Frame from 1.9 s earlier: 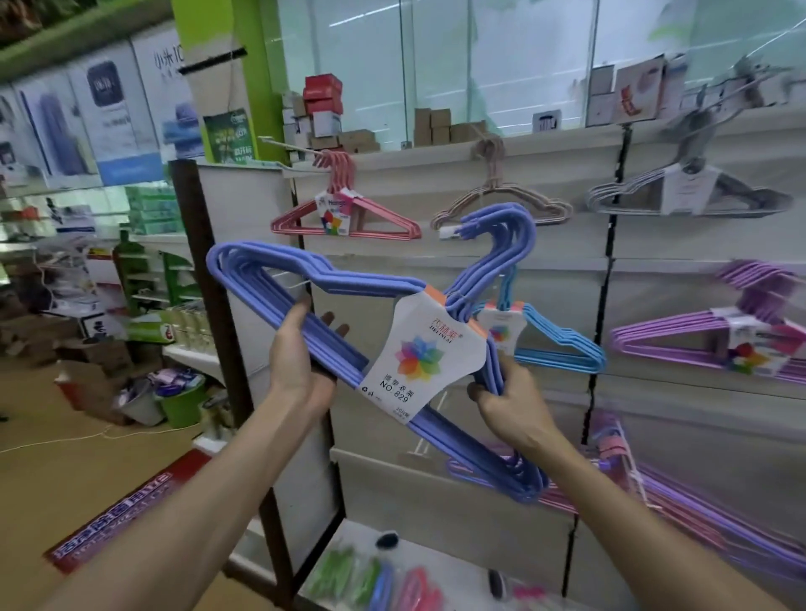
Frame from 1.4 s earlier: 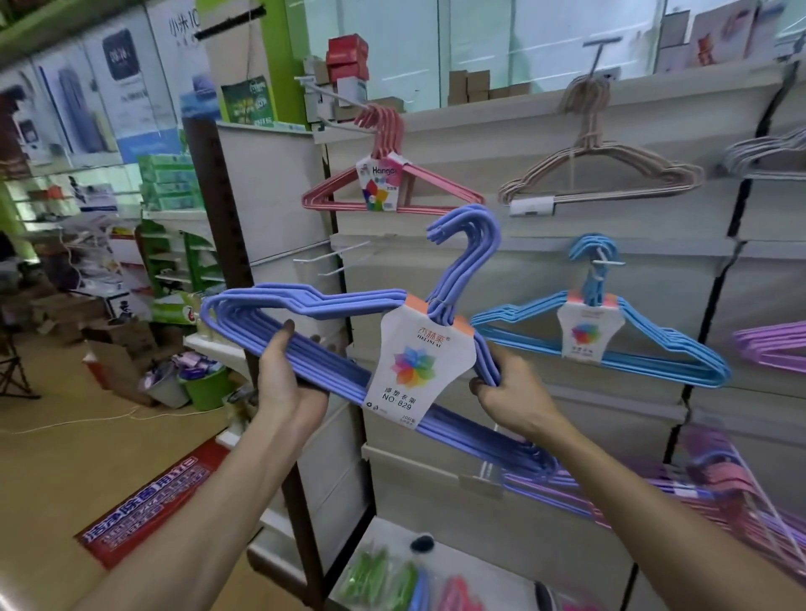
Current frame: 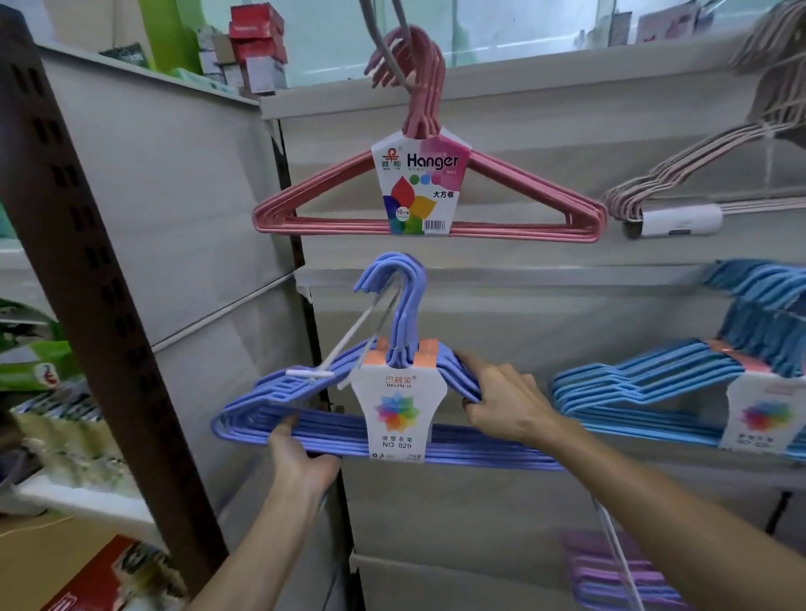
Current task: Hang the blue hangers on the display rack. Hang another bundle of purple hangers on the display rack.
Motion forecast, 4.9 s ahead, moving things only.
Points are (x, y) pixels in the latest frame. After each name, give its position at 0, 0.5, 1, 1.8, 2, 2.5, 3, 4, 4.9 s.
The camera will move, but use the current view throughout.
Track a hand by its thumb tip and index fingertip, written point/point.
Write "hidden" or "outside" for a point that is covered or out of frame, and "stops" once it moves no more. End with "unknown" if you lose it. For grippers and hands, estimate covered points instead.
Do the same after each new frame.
periwinkle hanger bundle with white label: (394, 401) (394, 380) (397, 383) (408, 395) (408, 395) hidden hidden hidden hidden
right hand: (472, 399)/(451, 362) (457, 386)/(448, 340) (460, 390)/(454, 336) (758, 480)/(745, 434) outside unknown

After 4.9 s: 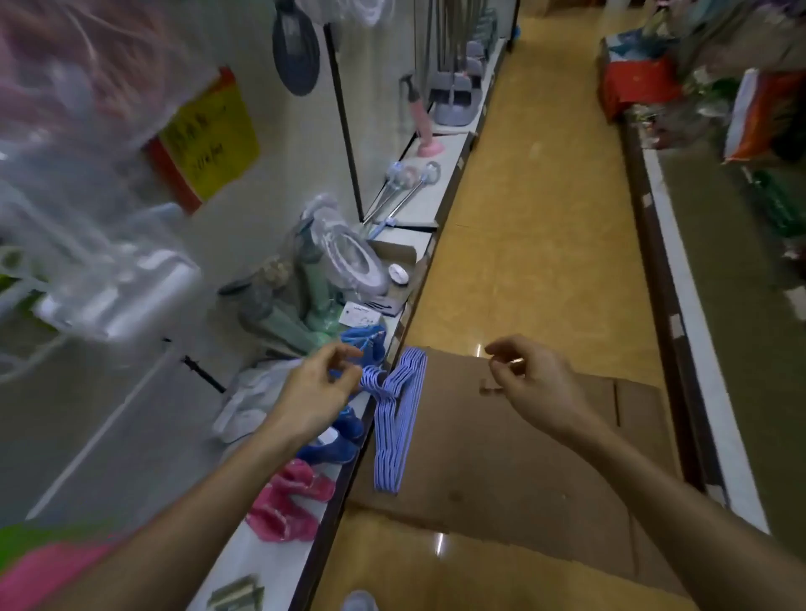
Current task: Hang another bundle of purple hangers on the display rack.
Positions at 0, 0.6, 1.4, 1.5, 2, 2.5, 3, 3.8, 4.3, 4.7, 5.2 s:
periwinkle hanger bundle without label: (397, 413) (393, 418) (404, 416) (413, 411) (451, 394) (450, 376) (468, 343) (691, 67) hidden hidden hidden
left hand: (356, 366)/(364, 356) (368, 384)/(371, 374) (382, 369)/(390, 365) (391, 370)/(398, 365) (396, 367)/(389, 361) (404, 353)/(411, 358) (409, 303)/(415, 311) outside unknown
right hand: (495, 359)/(485, 349) (419, 421)/(418, 414) (381, 420)/(394, 416) (393, 418)/(408, 413) (439, 412)/(446, 417) (450, 413)/(463, 416) (493, 377)/(501, 370) outside unknown

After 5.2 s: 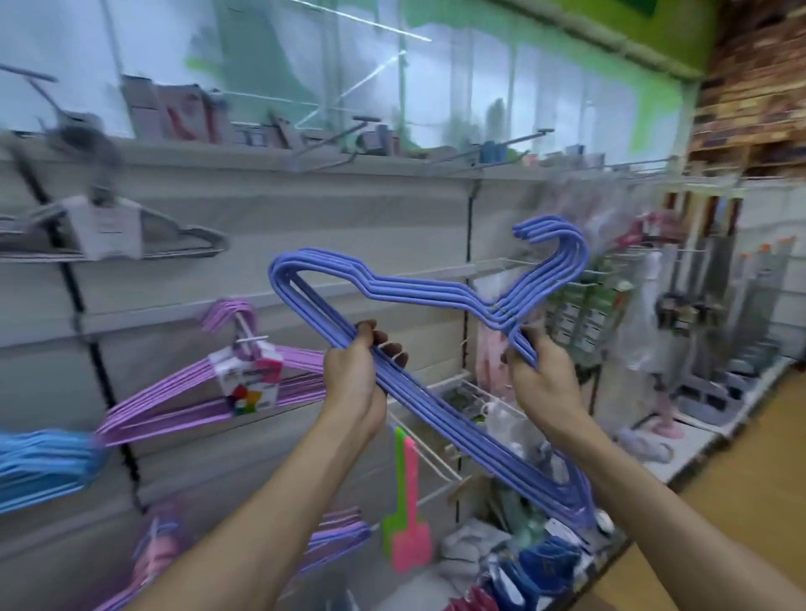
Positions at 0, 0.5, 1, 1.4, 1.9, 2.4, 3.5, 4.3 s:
periwinkle hanger bundle without label: (447, 365) (189, 452) outside hidden hidden hidden outside outside
left hand: (370, 329)/(377, 329) (12, 452)/(27, 460) unknown
right hand: (514, 352)/(502, 344) (286, 413)/(262, 391) outside unknown

